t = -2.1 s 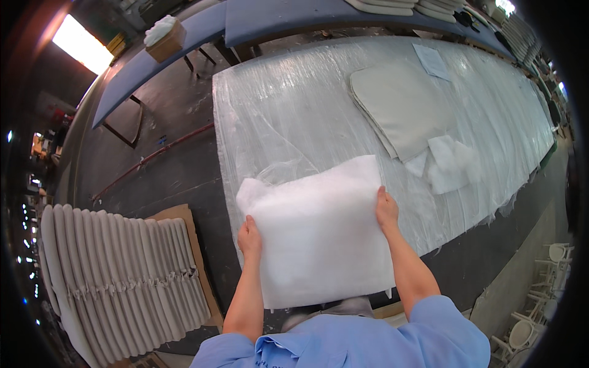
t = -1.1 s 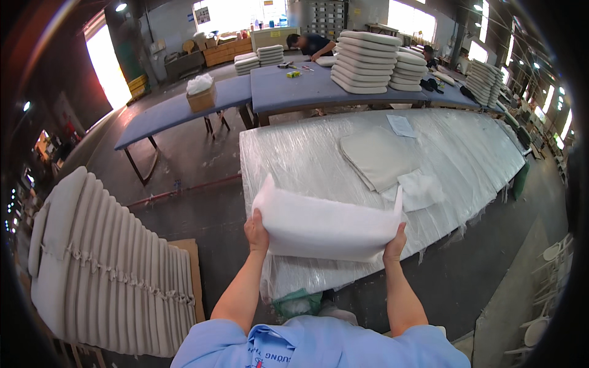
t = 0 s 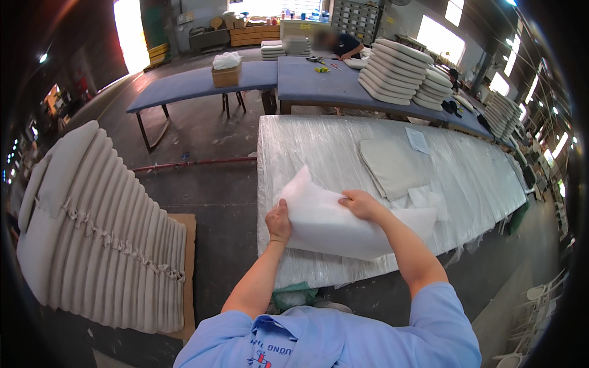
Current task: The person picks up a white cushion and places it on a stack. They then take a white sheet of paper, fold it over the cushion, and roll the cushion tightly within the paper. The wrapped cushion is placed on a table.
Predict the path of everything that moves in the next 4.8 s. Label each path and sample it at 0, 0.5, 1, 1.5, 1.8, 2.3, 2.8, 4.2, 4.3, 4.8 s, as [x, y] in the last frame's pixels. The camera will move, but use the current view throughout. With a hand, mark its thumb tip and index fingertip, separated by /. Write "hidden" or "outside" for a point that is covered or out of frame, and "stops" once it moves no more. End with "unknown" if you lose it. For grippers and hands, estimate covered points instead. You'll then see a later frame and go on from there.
white batting-wrapped cushion: [336, 224] [345, 226] [346, 222] [338, 223] [344, 226] [342, 225] [334, 225] [330, 222] [320, 233] [334, 227]
left hand: [283, 199]/[288, 208] [345, 236]/[344, 220] [351, 223]/[347, 206] [365, 236]/[367, 212] [356, 241]/[358, 224] [360, 237]/[356, 219] [363, 227]/[350, 229] [320, 194]/[304, 179] [310, 201]/[295, 188] [328, 187]/[306, 184]
right hand: [339, 199]/[341, 199] [336, 207]/[338, 205] [362, 203]/[367, 203] [357, 211]/[364, 214] [382, 217]/[388, 225] [371, 230]/[373, 236] [363, 233]/[362, 242] [298, 192]/[292, 197] [288, 206]/[283, 206] [307, 191]/[300, 200]

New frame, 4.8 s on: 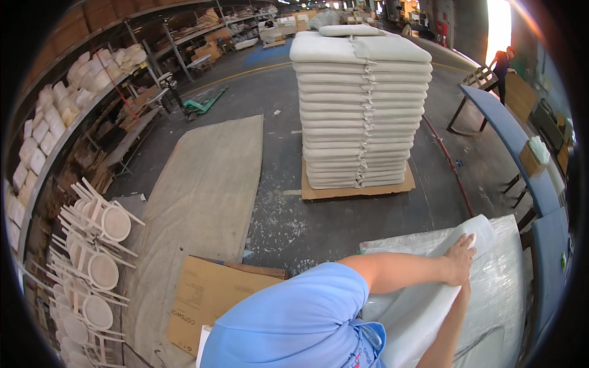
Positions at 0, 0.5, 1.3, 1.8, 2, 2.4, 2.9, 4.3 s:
white batting-wrapped cushion: [428, 299] [425, 291] [432, 297] [441, 305] [433, 296] [423, 292] [415, 290] [426, 287]
left hand: [468, 277]/[468, 258] [456, 261]/[464, 245] [451, 279]/[454, 276] [430, 321]/[446, 313] [415, 321]/[432, 314] [408, 308]/[423, 301] [410, 310]/[424, 305] [428, 280]/[443, 266]
right hand: [461, 263]/[452, 260] [462, 249]/[449, 252] [445, 304]/[415, 314] [430, 317]/[420, 323] [423, 312]/[415, 316] [419, 303]/[411, 305] [414, 310]/[407, 313] [444, 273]/[429, 279]

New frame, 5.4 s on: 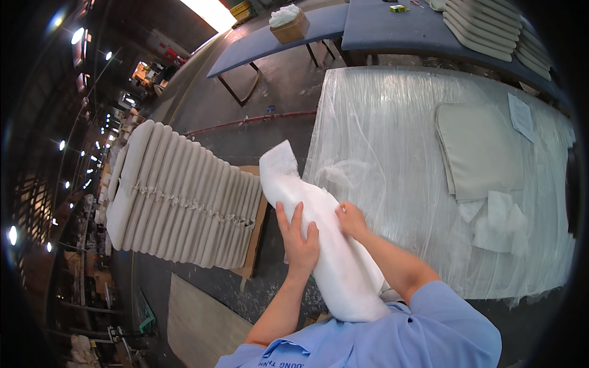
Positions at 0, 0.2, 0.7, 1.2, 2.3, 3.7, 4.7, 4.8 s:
white batting-wrapped cushion: [322, 235] [328, 235] [332, 235] [363, 233] [343, 223] [326, 224] stops
left hand: [313, 226]/[301, 206] [319, 225]/[307, 205] [310, 211]/[302, 198] [320, 170]/[308, 160] [301, 187]/[307, 176] [296, 127]/[320, 129] [319, 145]/[315, 153] [320, 145]/[316, 153]
right hand: [335, 206]/[337, 209] [308, 178]/[307, 188] [334, 195]/[338, 203] [335, 174]/[329, 177] [343, 178]/[339, 173] [318, 145]/[330, 160] [306, 154]/[314, 166] [305, 155]/[313, 167]

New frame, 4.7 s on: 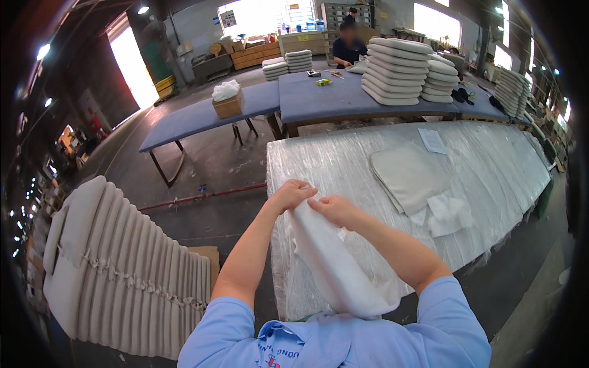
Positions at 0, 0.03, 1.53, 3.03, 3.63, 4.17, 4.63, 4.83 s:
white batting-wrapped cushion: [336, 258] [336, 258] [332, 264] [350, 265] [361, 249] [349, 247] [359, 239] [341, 247]
left hand: [316, 190]/[311, 198] [316, 190]/[311, 198] [316, 209]/[310, 212] [365, 251]/[365, 243] [392, 295]/[402, 257] [384, 293]/[384, 256] [383, 294]/[384, 263] [373, 296]/[373, 270]
right hand: [311, 197]/[313, 210] [311, 198]/[311, 211] [321, 223]/[326, 234] [376, 260]/[374, 265] [385, 266]/[372, 272] [365, 262]/[356, 267] [373, 289]/[369, 284] [350, 277]/[350, 275]

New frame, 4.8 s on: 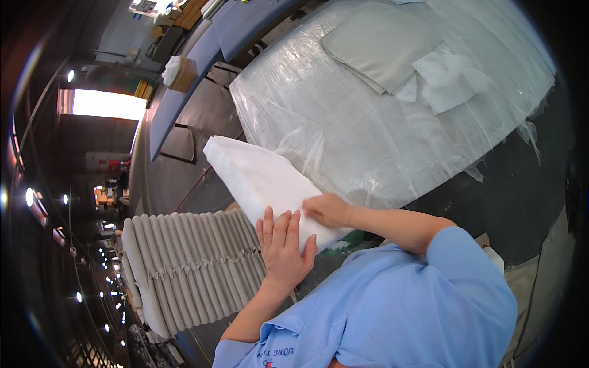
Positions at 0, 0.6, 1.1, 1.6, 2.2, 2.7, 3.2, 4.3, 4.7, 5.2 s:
white batting-wrapped cushion: [271, 191] [264, 199] [277, 185] [298, 172] [300, 202] [308, 192] [299, 194] [326, 187] [332, 165] [284, 184]
thin white batting scrap: [304, 147] [304, 147] [304, 147] [340, 174] [387, 211] [373, 204] [363, 195] [395, 194] [434, 205] [373, 165]
left hand: [313, 240]/[299, 214] [297, 248]/[286, 229] [308, 226]/[306, 217] [260, 169]/[281, 157] [289, 193]/[273, 174] [331, 186]/[333, 171] [336, 208]/[332, 205] [335, 217]/[352, 206] [257, 167]/[253, 144] [241, 213]/[229, 193]
right hand: [308, 210]/[311, 206] [300, 203]/[298, 197] [314, 195]/[313, 191] [287, 136]/[288, 140] [372, 201]/[371, 202] [355, 224]/[357, 212] [342, 211]/[342, 203] [397, 184]/[399, 176] [428, 203]/[443, 178] [349, 185]/[351, 155]

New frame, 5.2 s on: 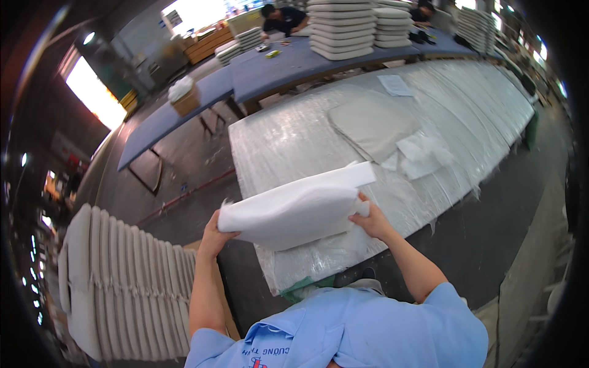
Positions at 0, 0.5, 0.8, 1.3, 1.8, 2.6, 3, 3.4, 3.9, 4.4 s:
white batting-wrapped cushion: [294, 210] [286, 212] [292, 203] [297, 209] [282, 216] [289, 222] [281, 227] [279, 223] [284, 224] [285, 224]
thin white batting scrap: [363, 208] [361, 178] [350, 172] [350, 161] [310, 171] [300, 182] [258, 205] [262, 199] [258, 199] [239, 216]
left hand: [240, 232]/[232, 210] [240, 237]/[229, 199] [268, 212]/[264, 184] [268, 196]/[267, 195] [269, 199]/[268, 198] [254, 222]/[257, 212] [246, 216]/[247, 207] [240, 215]/[246, 210] [236, 211]/[222, 204] [256, 222]/[220, 211]
right hand: [350, 217]/[353, 194] [359, 192]/[353, 159] [347, 178]/[348, 170] [342, 170]/[346, 169] [306, 184]/[307, 166] [295, 194]/[294, 185] [255, 217]/[258, 206] [253, 206]/[258, 200] [249, 206]/[261, 206] [235, 220]/[245, 209]

